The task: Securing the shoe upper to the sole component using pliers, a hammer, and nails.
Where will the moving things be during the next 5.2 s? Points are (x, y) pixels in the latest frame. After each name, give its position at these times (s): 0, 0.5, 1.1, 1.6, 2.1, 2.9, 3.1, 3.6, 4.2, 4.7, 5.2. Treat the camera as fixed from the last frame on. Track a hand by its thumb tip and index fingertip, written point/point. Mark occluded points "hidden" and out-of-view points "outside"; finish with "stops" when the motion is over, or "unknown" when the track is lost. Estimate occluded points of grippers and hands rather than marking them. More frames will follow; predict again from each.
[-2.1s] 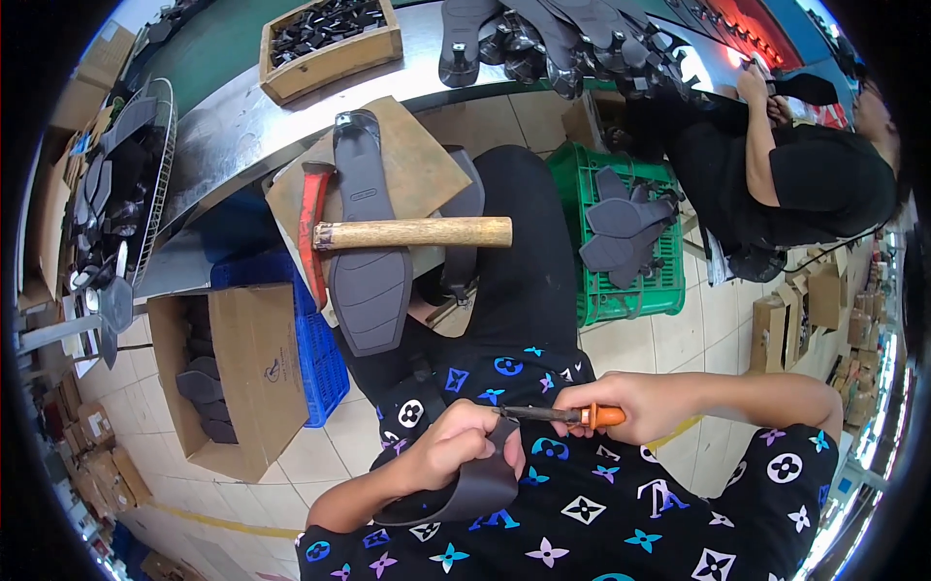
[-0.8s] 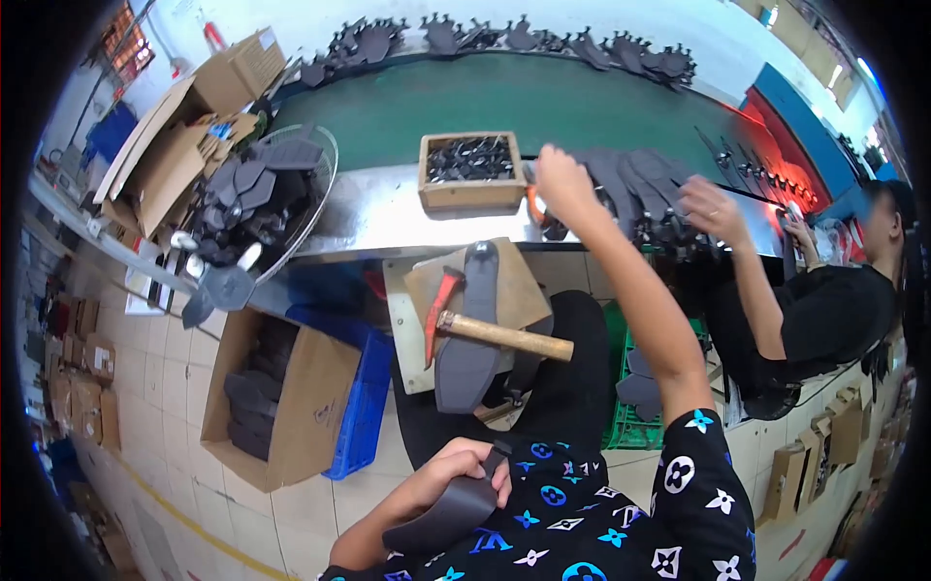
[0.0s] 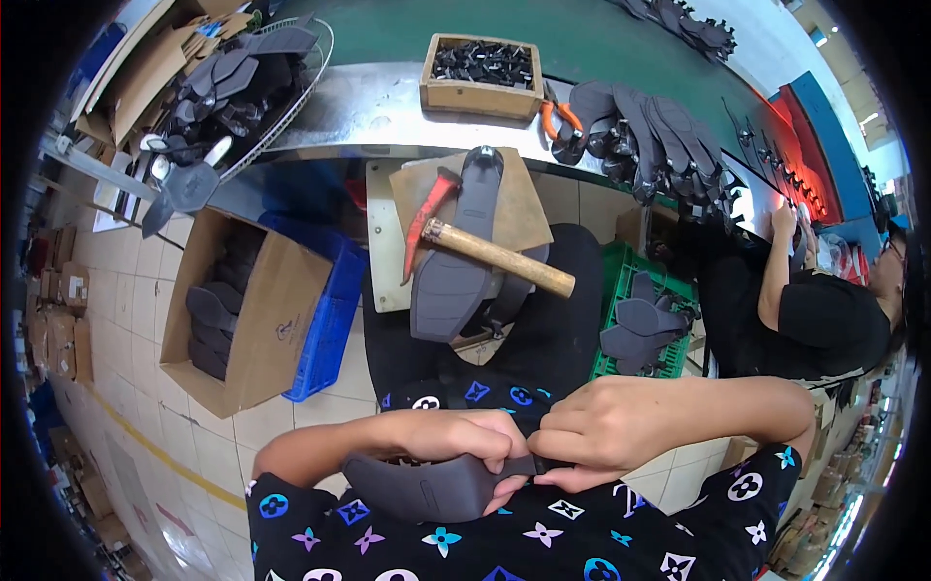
dark gray heeled shoe sole: (441, 488) (433, 493) (441, 500) (425, 511) (423, 505) (412, 523) (409, 512) (421, 515) (426, 503) (420, 512) (414, 531)
left hand: (496, 472)/(494, 500) (496, 459)/(483, 481) (507, 453)/(496, 475) (519, 449)/(493, 430) (512, 447)/(488, 421) (505, 487)/(482, 460) (497, 477)/(476, 456) (514, 473)/(491, 448) (507, 460)/(492, 445) (508, 472)/(489, 455) (499, 506)/(493, 487)
right hand: (550, 483)/(560, 448) (528, 459)/(530, 428) (532, 456)/(537, 432) (528, 422)/(547, 418) (538, 431)/(538, 390) (534, 475)/(548, 436) (531, 460)/(538, 425) (545, 448)/(549, 440) (532, 456)/(540, 424) (531, 469)/(543, 435) (545, 505)/(565, 471)

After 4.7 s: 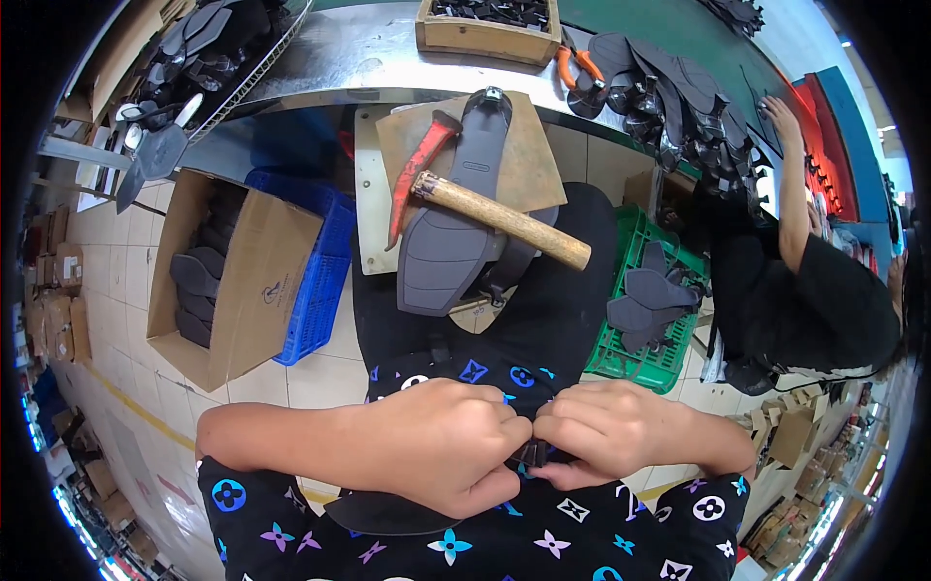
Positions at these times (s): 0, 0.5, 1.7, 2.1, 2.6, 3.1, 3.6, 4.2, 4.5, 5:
dark gray heeled shoe sole: (404, 516) (397, 539) (393, 546) (391, 538) (454, 483) (427, 511) (442, 515) (416, 529) (407, 540) (417, 496)
left hand: (503, 474)/(482, 452) (491, 511)/(486, 490) (502, 534)/(490, 501) (498, 516)/(490, 490) (505, 441)/(525, 418) (518, 489)/(502, 497) (517, 461)/(489, 448) (510, 485)/(495, 462) (507, 507)/(499, 484) (492, 437)/(468, 414)
right hand: (529, 471)/(545, 433) (542, 515)/(567, 479) (547, 521)/(588, 483) (556, 514)/(581, 467) (543, 442)/(559, 373) (545, 485)/(572, 449) (530, 446)/(562, 433) (545, 491)/(574, 465) (549, 511)/(568, 485) (575, 223)/(579, 217)

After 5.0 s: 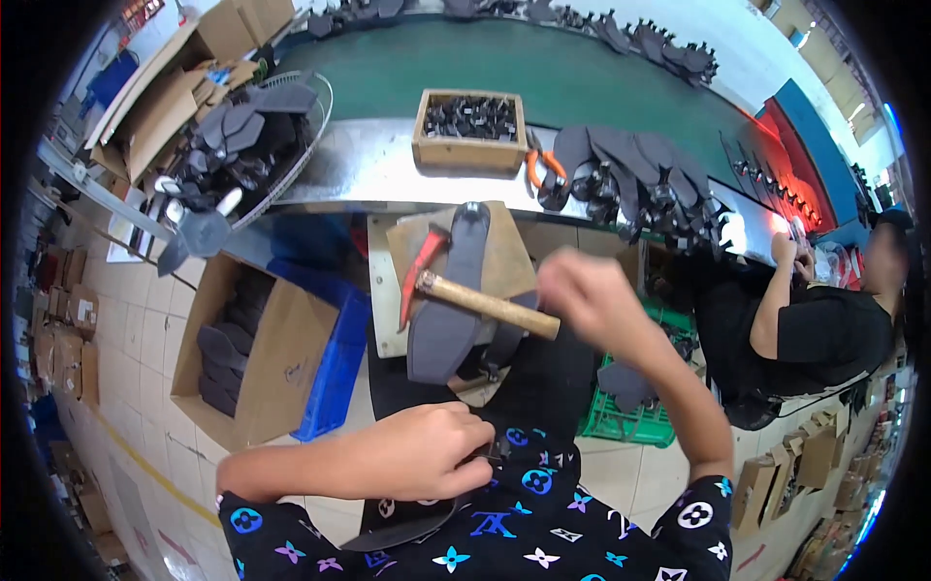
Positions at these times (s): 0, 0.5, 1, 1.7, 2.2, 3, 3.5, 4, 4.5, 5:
orange-handled pliers: (541, 163) (549, 246) (551, 398) (528, 448) (518, 451) (516, 442) (531, 433) (525, 423) (529, 463) (535, 438)
dark gray heeled shoe sole: (425, 520) (431, 473) (431, 494) (441, 512) (441, 511) (451, 513) (461, 501) (462, 492) (432, 523) (459, 517)
left hand: (486, 469)/(468, 455) (439, 436)/(432, 419) (468, 442)/(458, 428) (488, 449)/(478, 438) (484, 444)/(473, 437) (487, 436)/(468, 437) (495, 440)/(491, 454) (506, 429)/(492, 455) (490, 487)/(487, 501) (498, 462)/(499, 480)
right hand: (545, 302)/(550, 297) (555, 141)/(561, 148) (549, 438)/(533, 368) (520, 488)/(515, 455) (508, 492)/(507, 462) (493, 469)/(509, 440) (513, 457)/(522, 434) (512, 452)/(515, 430) (553, 478)/(526, 452) (557, 463)/(524, 399)

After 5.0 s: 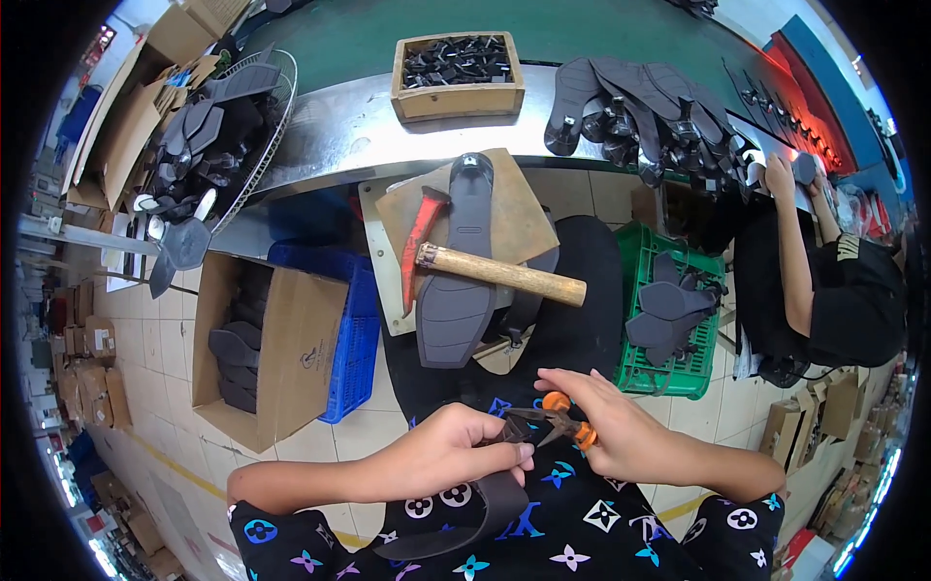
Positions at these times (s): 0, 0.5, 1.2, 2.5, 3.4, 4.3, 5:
orange-handled pliers: (561, 423) (557, 426) (557, 440) (641, 369) (749, 338) (832, 240) (832, 240)
dark gray heeled shoe sole: (487, 516) (491, 513) (495, 518) (521, 471) (641, 347) (667, 298) (667, 298)
left hand: (524, 454)/(527, 469) (531, 444)/(534, 463) (525, 452)/(525, 470) (591, 406)/(578, 421) (720, 305)/(699, 298) (400, 422)/(410, 398) (397, 417)/(407, 392)
right hand: (588, 439)/(546, 375) (571, 444)/(549, 397) (556, 461)/(553, 429) (609, 396)/(610, 369) (739, 337)/(752, 324) (562, 412)/(556, 385) (563, 406)/(554, 386)

